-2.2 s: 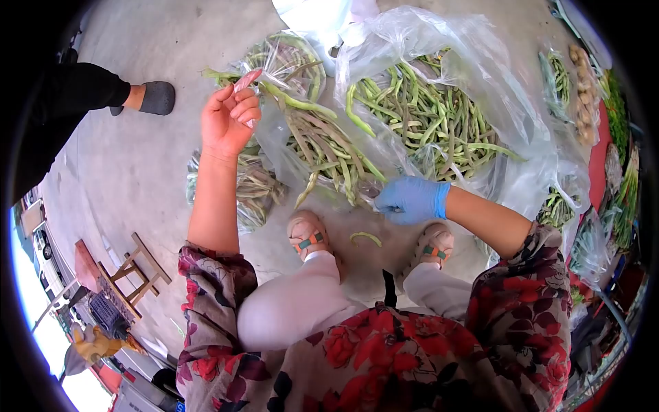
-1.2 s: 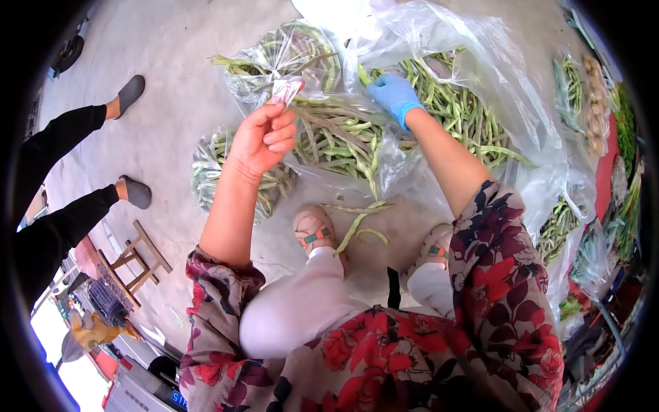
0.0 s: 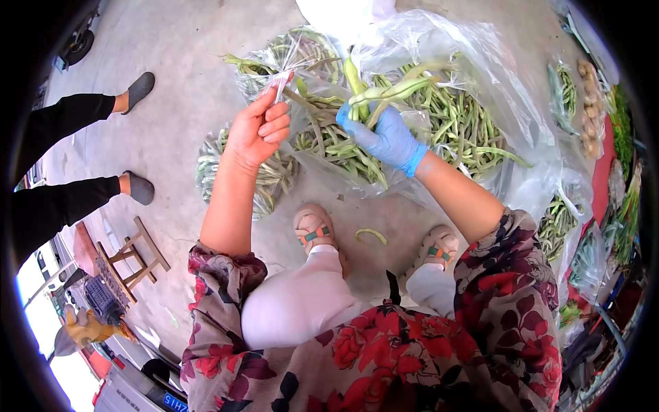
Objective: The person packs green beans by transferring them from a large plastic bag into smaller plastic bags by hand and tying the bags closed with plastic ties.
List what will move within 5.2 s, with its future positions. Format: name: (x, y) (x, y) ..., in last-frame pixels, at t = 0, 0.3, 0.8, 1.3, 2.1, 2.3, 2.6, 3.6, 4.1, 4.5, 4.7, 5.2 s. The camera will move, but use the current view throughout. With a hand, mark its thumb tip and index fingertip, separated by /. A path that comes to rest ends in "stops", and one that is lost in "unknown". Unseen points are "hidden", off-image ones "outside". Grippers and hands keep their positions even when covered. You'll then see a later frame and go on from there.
small clear plastic bag of green beans: (335, 142) (345, 137) (347, 160) (359, 159) (396, 151) (398, 150) (396, 151) (376, 150) (361, 149) (339, 143) (346, 146) (337, 150)
handful of green beans: hidden hidden hidden hidden hidden hidden (478, 124) (551, 92) (483, 78) (331, 150) (351, 145) hidden
left hand: (268, 91)/(289, 77) (261, 94)/(283, 78) (259, 119)/(283, 117) (260, 103)/(284, 95) (347, 92)/(355, 96) (347, 93)/(354, 95) (350, 94)/(356, 94) (307, 88)/(326, 89) (289, 91)/(303, 88) (291, 86)/(319, 79) (284, 85)/(312, 78) (276, 81)/(301, 73)
right hand: (350, 132)/(348, 123) (359, 181)/(369, 172) (429, 221)/(442, 215) (419, 233)/(433, 228) (481, 96)/(491, 107) (464, 124)/(484, 132) (460, 125)/(484, 127) (530, 100)/(537, 80) (447, 105)/(463, 70) (347, 172)/(348, 133) (344, 154)/(353, 122) (359, 192)/(353, 168)

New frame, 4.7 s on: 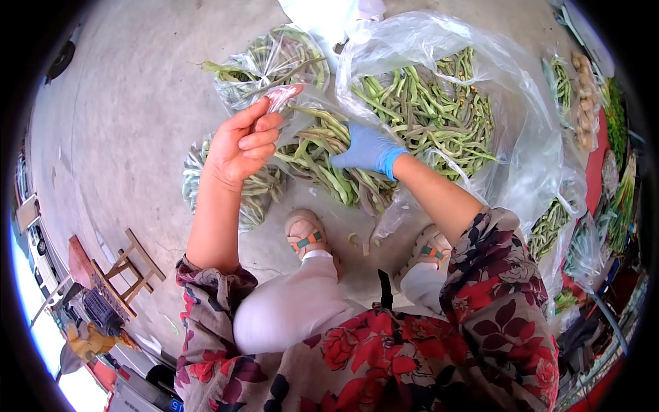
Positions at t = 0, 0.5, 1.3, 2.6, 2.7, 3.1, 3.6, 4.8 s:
small clear plastic bag of green beans: (335, 163) (324, 166) (352, 176) (355, 181) (354, 179) (355, 180) (356, 181) (356, 187)
left hand: (265, 101)/(295, 89) (255, 96)/(283, 83) (270, 124)/(293, 117) (311, 93)/(324, 97) (310, 93)/(324, 96) (310, 96)/(323, 100) (323, 100)/(334, 103) (406, 54)/(412, 28)
right hand: (333, 165)/(340, 128) (350, 208)/(342, 180) (423, 225)/(430, 226) (430, 63)/(441, 62) (411, 54)/(424, 48) (403, 56)/(410, 46) (445, 146)/(436, 128) (482, 86)/(483, 82)

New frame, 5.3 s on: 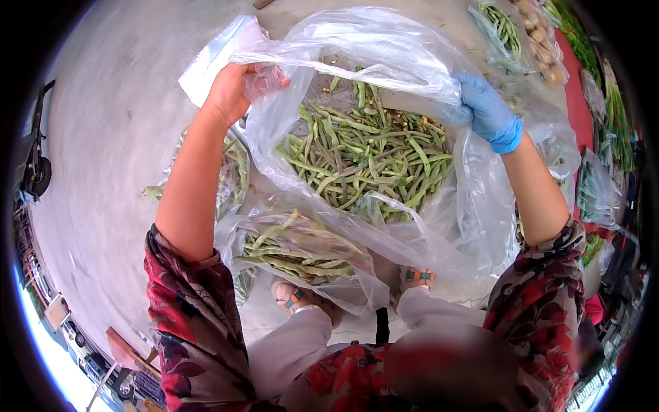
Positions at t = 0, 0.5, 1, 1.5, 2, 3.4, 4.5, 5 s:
small clear plastic bag of green beans: (299, 252) (299, 252) (299, 252) (299, 252) (299, 252) (299, 252) (299, 252) (290, 264)
large clear plastic bag of green beans: (369, 152) (381, 167) (372, 151) (363, 149) (358, 145) (364, 131) (339, 184) (339, 184)
handful of green beans: hidden hidden hidden hidden hidden (294, 121) (450, 123) (400, 169)
left hand: (261, 58)/(271, 62) (283, 85)/(280, 83) (286, 85)/(268, 36) (290, 165)/(295, 139) (301, 204)/(308, 191) (272, 149)/(261, 123) (262, 261)/(237, 236) (223, 271)/(229, 261)
right hand: (455, 87)/(435, 83) (515, 56)/(491, 48) (447, 59)/(449, 28) (419, 176)/(415, 144) (386, 180)/(385, 138) (292, 151)/(300, 104) (418, 137)/(417, 94) (390, 161)/(383, 127)

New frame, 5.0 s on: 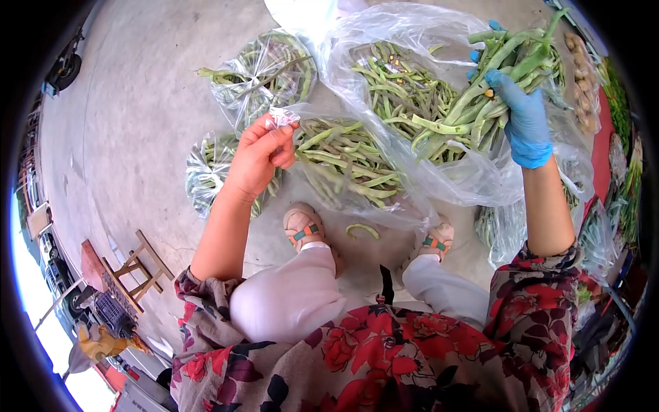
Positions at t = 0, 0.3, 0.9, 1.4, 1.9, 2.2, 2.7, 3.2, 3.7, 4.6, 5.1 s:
small clear plastic bag of green beans: (345, 165) (345, 164) (345, 163) (333, 155) (329, 156) (332, 157) (334, 162) (329, 170) (330, 169) (339, 152) (337, 154)
handful of green beans: (494, 84) (477, 88) (355, 166) (352, 156) hidden hidden hidden hidden hidden hidden hidden
left hand: (287, 131)/(296, 127) (271, 138)/(305, 118) (264, 119)/(318, 104) (262, 102)/(304, 84) (248, 100)/(289, 84) (238, 100)/(277, 85) (232, 100)/(258, 93) (227, 109)/(257, 95) (202, 133)/(235, 110) (252, 109)/(267, 96) (269, 125)/(273, 129)
right hand: (493, 73)/(488, 56) (480, 72)/(472, 56) (351, 184)/(336, 142) (320, 176)/(315, 133) (378, 176)/(387, 173) (377, 196)/(389, 187) (413, 215)/(410, 198) (408, 241)/(412, 234) (412, 248)/(429, 238) (439, 141)/(425, 107) (413, 145)/(430, 147)

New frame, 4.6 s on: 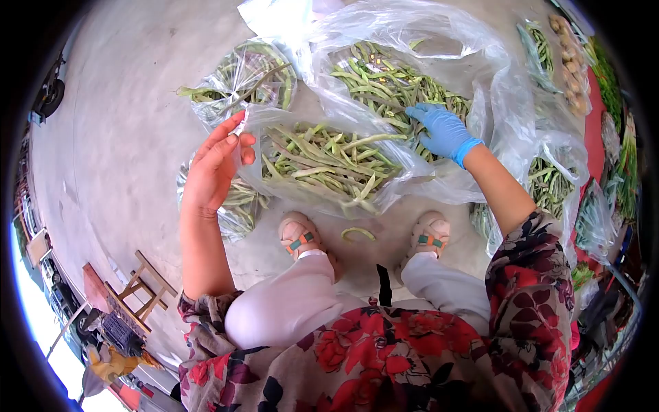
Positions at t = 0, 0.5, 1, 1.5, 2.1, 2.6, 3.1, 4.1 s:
small clear plastic bag of green beans: (324, 165) (324, 166) (319, 189) (347, 183) (419, 248) (487, 300) (473, 280) (479, 257)
large clear plastic bag of green beans: (410, 95) (410, 95) (410, 95) (410, 95) (410, 95) (410, 95) (410, 95) (408, 113)
left hand: (231, 135)/(245, 116) (249, 148)/(255, 151) (214, 172)/(216, 182) (329, 134)/(319, 151) (457, 306)/(439, 288) (498, 323)/(494, 319) (502, 281)/(499, 280) (375, 225)/(386, 219)
right hand: (427, 140)/(410, 107) (400, 151)/(418, 149) (428, 209)/(426, 203) (428, 228)/(429, 227) (464, 297)/(457, 292) (507, 350)/(508, 338) (499, 324)/(496, 315) (433, 169)/(434, 168)

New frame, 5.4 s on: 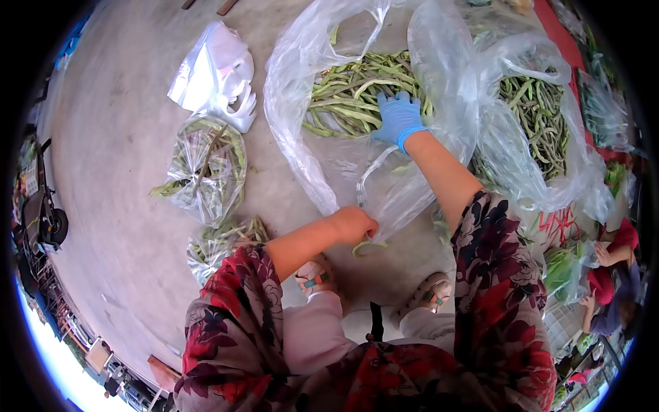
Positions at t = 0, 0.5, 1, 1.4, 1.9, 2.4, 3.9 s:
handful of green beans: hidden hidden hidden (367, 104) (370, 106) (475, 91) (435, 110)
left hand: (361, 236)/(368, 235) (358, 238)/(366, 236) (356, 234)/(364, 232) (356, 229)/(364, 227) (352, 218)/(362, 214) (358, 221)/(360, 200) (364, 124)/(351, 71)
right hand: (376, 137)/(384, 96) (359, 135)/(362, 99) (351, 153)/(359, 108) (350, 142)/(360, 109) (366, 127)/(368, 103) (486, 91)/(448, 62) (426, 103)/(413, 86)

